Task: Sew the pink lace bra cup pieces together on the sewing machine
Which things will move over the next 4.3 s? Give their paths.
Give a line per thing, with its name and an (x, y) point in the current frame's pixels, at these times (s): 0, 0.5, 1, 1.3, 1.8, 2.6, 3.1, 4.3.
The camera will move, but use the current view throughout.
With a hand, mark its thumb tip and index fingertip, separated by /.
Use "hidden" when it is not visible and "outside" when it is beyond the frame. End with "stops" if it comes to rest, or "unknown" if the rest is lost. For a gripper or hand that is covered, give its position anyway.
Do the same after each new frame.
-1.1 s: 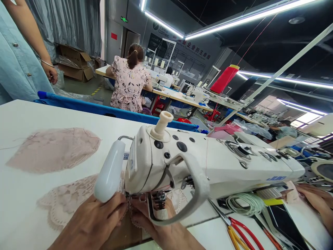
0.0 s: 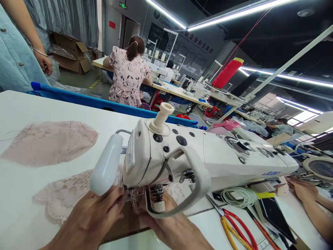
right hand: (138, 218)/(139, 212) (135, 208)/(131, 206) (132, 207)/(129, 201) (130, 210)/(129, 200) (131, 213)/(130, 201) (133, 208)/(131, 197) (131, 210)/(131, 197) (120, 228)/(124, 213)

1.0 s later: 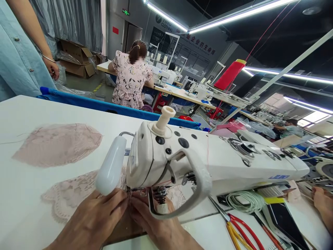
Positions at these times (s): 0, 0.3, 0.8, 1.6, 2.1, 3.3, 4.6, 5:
pink lace bra cup piece: (86, 192) (86, 193) (85, 193) (86, 193) (85, 192) (86, 190) (134, 237) (122, 230)
left hand: (118, 204)/(127, 208) (117, 202)/(130, 205) (118, 200)/(129, 207) (121, 200)/(128, 208) (123, 200)/(127, 204) (124, 205)/(127, 210) (103, 219)/(121, 201) (104, 209)/(117, 210)
right hand: (134, 209)/(132, 203) (133, 213)/(132, 202) (134, 215)/(133, 203) (135, 210)/(134, 199) (134, 212)/(133, 199) (123, 230)/(127, 215) (151, 210)/(150, 214) (125, 229)/(133, 225)

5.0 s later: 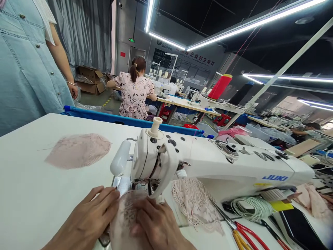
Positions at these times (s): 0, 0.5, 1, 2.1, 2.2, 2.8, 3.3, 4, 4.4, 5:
pink lace bra cup piece: (127, 222) (142, 219) (141, 212) (144, 205) (143, 204) (137, 201) (138, 203) (135, 212) (133, 240) (132, 239)
left hand: (114, 203)/(123, 206) (124, 207)/(130, 207) (124, 209)/(126, 212) (126, 218)/(132, 216) (129, 222)/(135, 217) (131, 201)/(136, 195) (127, 207)/(133, 201) unknown
right hand: (130, 220)/(137, 220) (146, 197)/(146, 200) (128, 239)/(136, 212) (137, 231)/(132, 231) (137, 239)/(134, 233) (129, 221)/(138, 190) (131, 214)/(134, 205) (139, 237)/(143, 239) (144, 222)/(142, 215) (137, 222)/(141, 217)

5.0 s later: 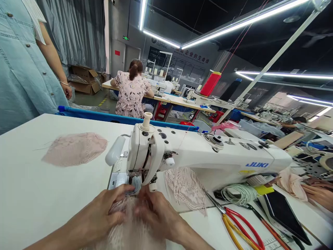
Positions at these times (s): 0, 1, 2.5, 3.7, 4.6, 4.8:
pink lace bra cup piece: (130, 226) (131, 212) (128, 193) (126, 179) (78, 222) (68, 226)
left hand: (120, 213)/(129, 188) (124, 205)/(132, 197) (119, 215)/(129, 213) (113, 203)/(124, 197) unknown
right hand: (134, 211)/(137, 207) (126, 210)/(134, 197) (134, 213)/(133, 218) (125, 220)/(132, 193) (126, 225)/(127, 229) (128, 230)/(125, 230)

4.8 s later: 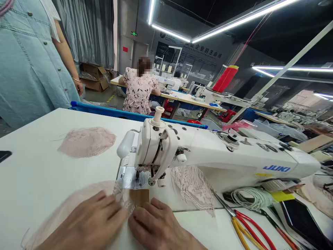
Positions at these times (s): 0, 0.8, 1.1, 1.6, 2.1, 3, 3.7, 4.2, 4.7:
pink lace bra cup piece: (81, 212) (91, 228) (92, 229) (82, 211) (100, 177) (99, 174) hidden hidden (87, 141)
pink lace bra cup piece: (193, 186) (193, 186) (193, 186) (193, 186) (193, 186) (193, 186) (193, 186) outside outside
left hand: (113, 221)/(124, 223) (123, 190)/(133, 188) (122, 190)/(133, 187) (116, 200)/(125, 200) (133, 174)/(133, 165) (129, 192)/(137, 193) unknown
right hand: (136, 221)/(132, 221) (138, 212)/(135, 217) (139, 215)/(134, 215) (130, 219)/(133, 212) (128, 210)/(135, 190) (139, 200)/(136, 191) unknown

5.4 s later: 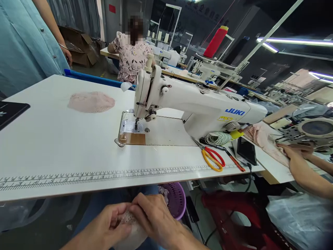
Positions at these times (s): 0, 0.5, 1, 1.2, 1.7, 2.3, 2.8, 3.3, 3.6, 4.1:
pink lace bra cup piece: (130, 229) (127, 229) outside outside outside outside outside outside outside outside
left hand: (137, 227)/(145, 217) (126, 224)/(126, 239) outside outside outside outside outside outside outside outside
right hand: (132, 206)/(134, 211) (129, 216)/(131, 206) outside/(104, 220) outside outside outside outside outside outside outside

